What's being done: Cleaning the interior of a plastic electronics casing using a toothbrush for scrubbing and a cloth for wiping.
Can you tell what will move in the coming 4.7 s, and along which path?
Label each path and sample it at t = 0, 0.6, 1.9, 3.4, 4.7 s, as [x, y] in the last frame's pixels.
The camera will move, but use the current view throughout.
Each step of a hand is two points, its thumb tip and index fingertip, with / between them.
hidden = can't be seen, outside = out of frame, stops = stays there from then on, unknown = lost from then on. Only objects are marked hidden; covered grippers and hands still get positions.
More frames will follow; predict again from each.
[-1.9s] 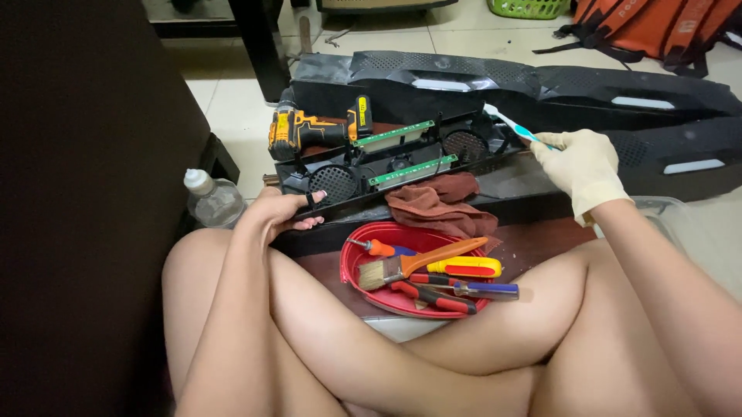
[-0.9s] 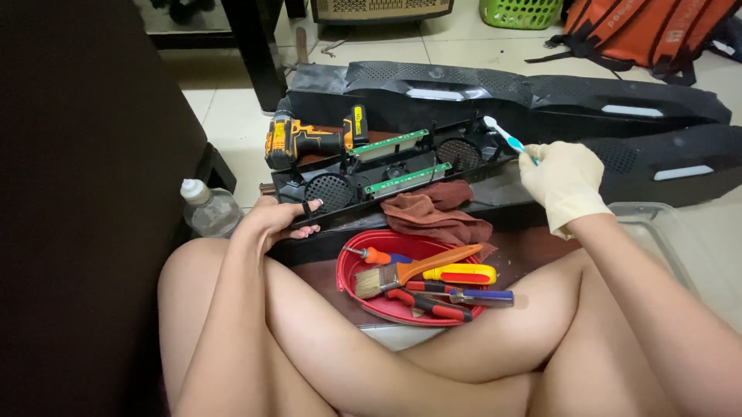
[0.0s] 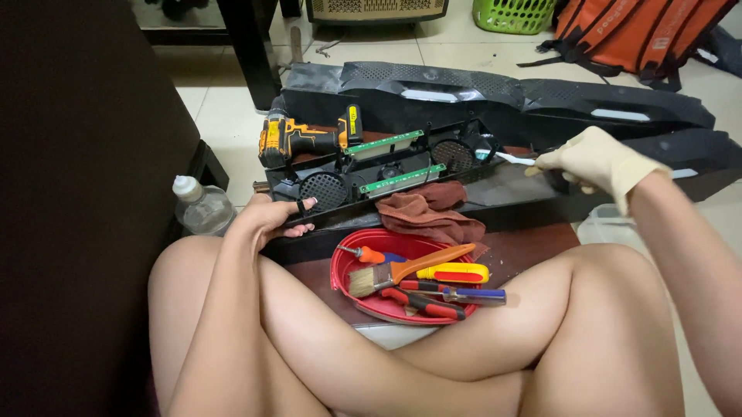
white and teal toothbrush: [516, 160] [520, 151] [535, 178] [521, 164] [533, 179]
left hand: [310, 205]/[304, 209] [308, 204]/[301, 208] [308, 189]/[297, 199] stops
right hand: [536, 166]/[537, 179] [560, 144]/[556, 159] [553, 196]/[556, 193] [541, 187]/[541, 179] [548, 200]/[555, 191]

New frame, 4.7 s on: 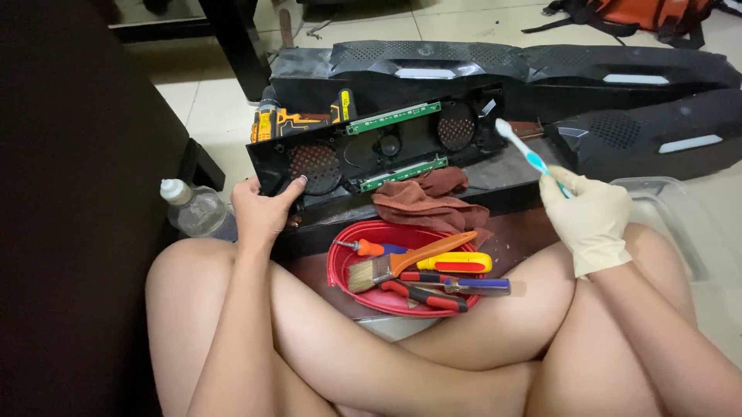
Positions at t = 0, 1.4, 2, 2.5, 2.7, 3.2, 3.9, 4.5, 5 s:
white and teal toothbrush: [532, 158] [517, 149] [512, 155] [510, 171] [500, 176] [509, 178] [493, 177] [488, 182] [536, 149]
right hand: [549, 178]/[556, 168] [535, 173]/[540, 163] [529, 180]/[531, 173] [537, 185]/[539, 175] [516, 195]/[519, 183] [535, 192]/[535, 182] [512, 195]/[512, 185] [504, 200]/[509, 188] [540, 177]/[550, 166]

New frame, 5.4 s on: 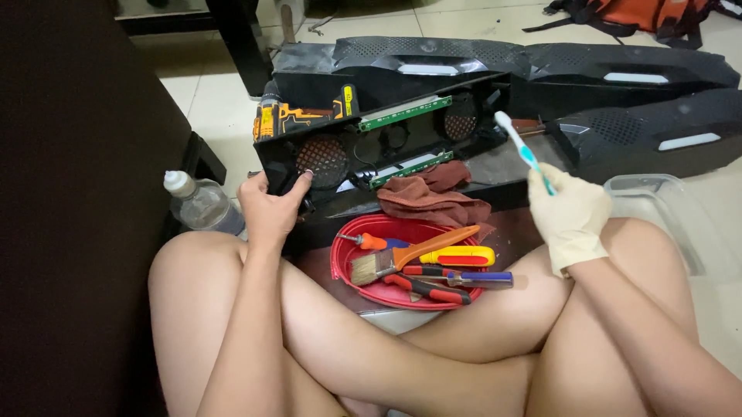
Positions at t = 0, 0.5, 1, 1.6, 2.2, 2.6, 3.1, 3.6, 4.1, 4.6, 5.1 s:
white and teal toothbrush: [525, 153] [515, 162] [519, 153] [525, 168] [534, 167] [537, 165] [540, 167] [505, 164] [527, 149] [496, 163] [508, 160]
right hand: [529, 176]/[537, 167] [521, 182]/[529, 178] [532, 175]/[536, 169] [539, 187]/[548, 182] [547, 184]/[555, 181] [548, 185]/[556, 182] [552, 185]/[561, 180] [526, 180]/[530, 170] [532, 169]/[541, 161] [509, 182]/[516, 169] [518, 182]/[524, 172]

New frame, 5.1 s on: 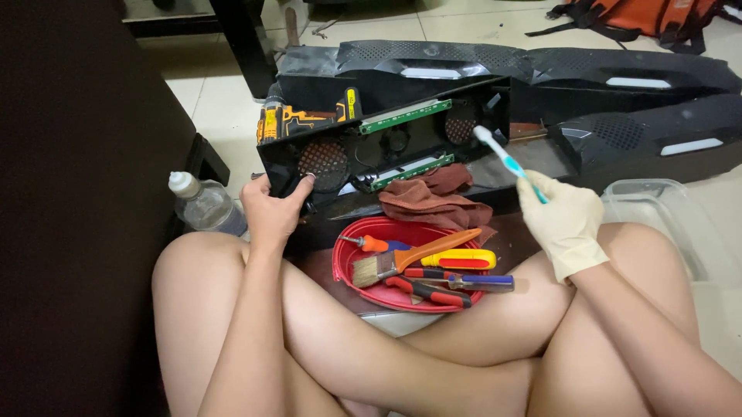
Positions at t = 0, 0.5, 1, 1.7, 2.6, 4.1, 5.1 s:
white and teal toothbrush: [511, 163] [518, 160] [502, 164] [499, 164] [517, 154] [517, 131] [510, 126]
right hand: [521, 185]/[527, 175] [524, 182]/[532, 170] [516, 183]/[520, 171] [513, 183]/[517, 169] [523, 176]/[530, 165] [524, 148]/[524, 147] [526, 136]/[518, 149]

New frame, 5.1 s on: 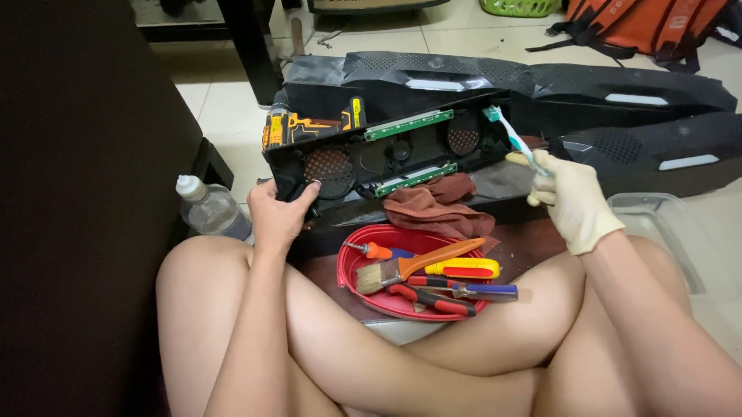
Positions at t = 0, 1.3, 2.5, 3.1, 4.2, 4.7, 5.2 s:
white and teal toothbrush: [517, 141] [522, 151] [526, 168] [531, 168] [524, 164] [527, 145] [529, 157]
right hand: [532, 151]/[524, 163] [536, 170]/[541, 161] [545, 187]/[547, 188] [549, 187]/[554, 185] [543, 185]/[545, 178] [543, 166]/[546, 159] [541, 183]/[548, 168]

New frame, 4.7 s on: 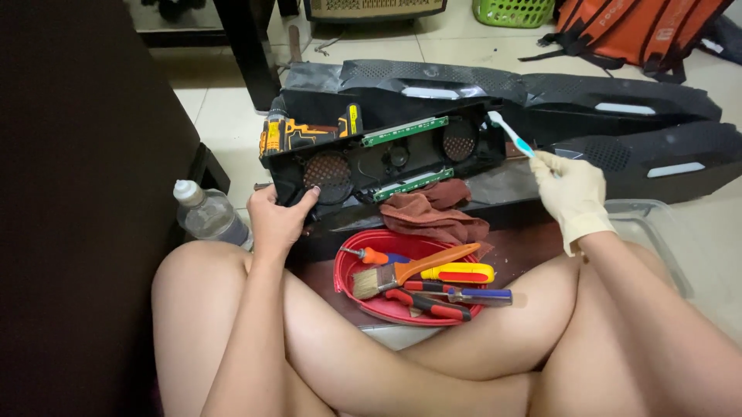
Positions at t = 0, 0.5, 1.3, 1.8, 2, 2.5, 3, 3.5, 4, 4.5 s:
right hand: [537, 165]/[540, 159] [536, 183]/[542, 168] [529, 186]/[534, 170] [533, 183]/[539, 160] [537, 182]/[543, 160] [539, 181]/[544, 158] [535, 182]/[540, 159] [531, 186]/[535, 162] [544, 182]/[546, 157] [542, 189]/[542, 167]

